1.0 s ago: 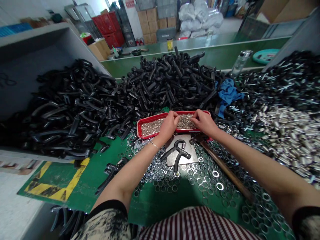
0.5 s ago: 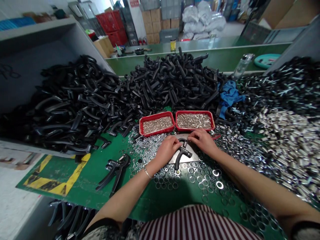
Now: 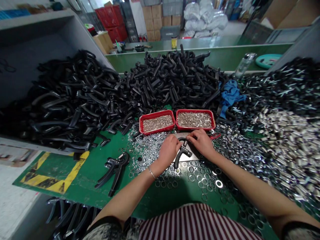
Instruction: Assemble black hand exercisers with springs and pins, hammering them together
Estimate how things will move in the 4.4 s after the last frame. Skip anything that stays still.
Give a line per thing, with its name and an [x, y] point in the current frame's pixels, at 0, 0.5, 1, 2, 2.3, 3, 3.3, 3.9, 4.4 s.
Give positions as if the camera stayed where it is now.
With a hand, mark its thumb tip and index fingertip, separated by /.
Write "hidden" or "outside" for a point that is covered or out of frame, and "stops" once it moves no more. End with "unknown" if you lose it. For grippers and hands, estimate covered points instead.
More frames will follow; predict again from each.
wooden-handled claw hammer: hidden hidden [211, 146] [220, 155] stops
red-handled screwdriver: [216, 137] [216, 137] [216, 137] [213, 134] [222, 129] [191, 128] [190, 129] [192, 124] [228, 128]
left hand: [182, 143]/[179, 145] [184, 155]/[184, 147] [182, 156]/[185, 147] [178, 149]/[176, 140] [181, 151]/[179, 140] [182, 152]/[178, 141] [181, 152]/[178, 140] [181, 150]/[179, 140] [155, 123]/[155, 123]
right hand: [187, 136]/[189, 139] [188, 141]/[188, 143] [209, 148]/[211, 145] [210, 131]/[217, 139] [222, 126]/[223, 129] [184, 133]/[186, 134] [183, 134]/[185, 134] [183, 133]/[184, 132] [222, 131]/[225, 129]

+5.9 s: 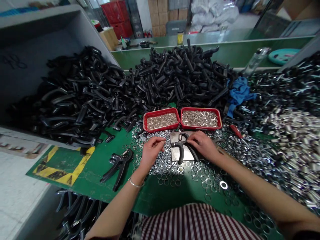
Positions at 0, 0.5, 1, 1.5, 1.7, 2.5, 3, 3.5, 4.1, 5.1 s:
black hand exerciser: [182, 145] [182, 145] [186, 145] [186, 145] [186, 144] [184, 145] [186, 144] [186, 144] [189, 144] [175, 151]
wooden-handled claw hammer: [222, 152] [222, 152] [215, 150] [232, 156] [232, 152] [206, 142] [216, 146] [216, 147] [200, 136] [213, 146]
left hand: [164, 142]/[166, 140] [168, 146]/[170, 145] [183, 142]/[182, 142] [183, 146]/[186, 143] [178, 137]/[181, 136] [162, 119]/[163, 119] [182, 132]/[182, 133] [182, 134]/[182, 135] [187, 149]/[186, 145] [166, 153]/[164, 152]
right hand: [188, 141]/[189, 143] [184, 144]/[185, 145] [212, 148]/[207, 144] [229, 160]/[228, 156] [229, 157]/[230, 156] [201, 148]/[204, 152] [210, 148]/[213, 155] [210, 150]/[213, 157] [199, 137]/[202, 140] [211, 154]/[209, 147]

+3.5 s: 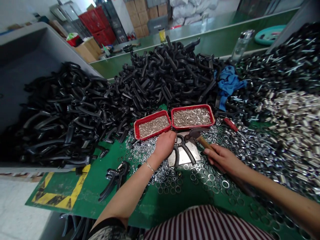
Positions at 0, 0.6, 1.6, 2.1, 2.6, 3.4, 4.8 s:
black hand exerciser: [181, 146] [183, 147] [169, 156] hidden hidden hidden hidden
wooden-handled claw hammer: [209, 147] [191, 138] [209, 143] [211, 162] [215, 165] stops
short black exerciser handle: hidden hidden hidden hidden hidden [153, 150] [202, 141]
left hand: [175, 136]/[176, 137] [181, 153]/[181, 147] [160, 161]/[158, 160] [99, 173]/[99, 168] unknown
right hand: [204, 150]/[209, 157] [191, 139]/[195, 140] [207, 154]/[205, 146] [213, 172]/[204, 161] [275, 139]/[268, 137] [212, 131]/[210, 130] [221, 137]/[223, 140]

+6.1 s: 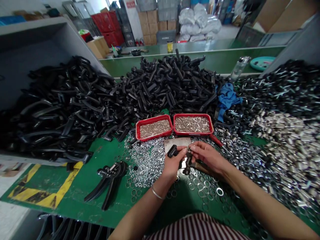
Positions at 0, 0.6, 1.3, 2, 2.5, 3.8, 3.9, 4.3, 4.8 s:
short black exerciser handle: [173, 151] [177, 155] [175, 146] [175, 162] [169, 155] [177, 158] [179, 158] [176, 156] [176, 155]
silver metal spring: [191, 147] [192, 145] [189, 144] [174, 144] [162, 139] [169, 140] [172, 142] [168, 143] [171, 146]
left hand: [186, 150]/[186, 148] [183, 159]/[183, 149] [175, 150]/[174, 139] [178, 148]/[177, 150] [171, 140]/[171, 143] [177, 142]/[180, 143] [178, 142]/[180, 144] [173, 142]/[176, 144] [174, 146]/[175, 148]
right hand: [192, 147]/[191, 149] [192, 146]/[191, 145] [184, 146]/[186, 143] [205, 143]/[204, 142] [228, 133]/[226, 134] [183, 148]/[179, 147] [183, 150]/[181, 150] [180, 153]/[182, 153] [178, 156]/[179, 152]

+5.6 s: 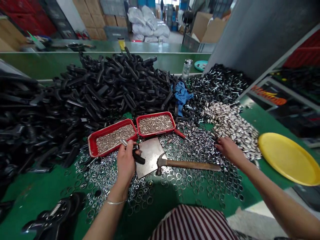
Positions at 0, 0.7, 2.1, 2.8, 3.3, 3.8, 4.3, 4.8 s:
wooden-handled claw hammer: [186, 165] [186, 165] [186, 165] [186, 165] [186, 165] [186, 165] [164, 166] [183, 162]
short black exerciser handle: [138, 157] [145, 161] [138, 159] [143, 156] [145, 163] [143, 167] [144, 162] [145, 158]
silver metal spring: [124, 142] [137, 146] [131, 148] [134, 150] [137, 157] [133, 158] [144, 154] [153, 151]
left hand: [131, 140]/[134, 143] [141, 146]/[144, 149] [135, 149]/[138, 152] [136, 150]/[139, 151] [140, 155]/[142, 156] [136, 156]/[139, 157] [155, 153]/[153, 154] [147, 127]/[149, 129]
right hand: [215, 144]/[216, 143] [153, 157]/[150, 155] [142, 157]/[146, 163] [144, 159]/[149, 163] [145, 162]/[147, 173] [142, 167]/[147, 170] [161, 162]/[161, 161] [178, 164]/[179, 162]

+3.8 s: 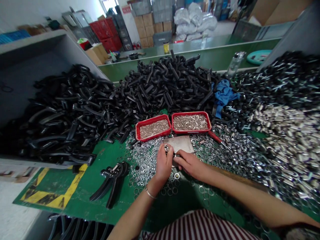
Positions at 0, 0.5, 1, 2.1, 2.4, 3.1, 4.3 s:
wooden-handled claw hammer: [227, 174] [195, 163] [217, 166] [205, 152] [206, 152] [200, 144] hidden
short black exerciser handle: [174, 159] [175, 155] [176, 151] [177, 151] [178, 152] [176, 150] [187, 145]
silver metal spring: [166, 148] [176, 148] [184, 147] [184, 147] [184, 147] [184, 147] [193, 135]
left hand: [171, 147]/[172, 149] [186, 150]/[184, 150] [181, 124]/[182, 126] [176, 144]/[176, 145] [178, 143]/[176, 147] [182, 158]/[174, 137] [147, 98]/[145, 92]
right hand: [174, 158]/[177, 162] [191, 160]/[191, 159] [210, 167]/[210, 165] [206, 157]/[205, 155] [206, 157]/[204, 154] [203, 151]/[198, 141] [193, 134]/[188, 137]

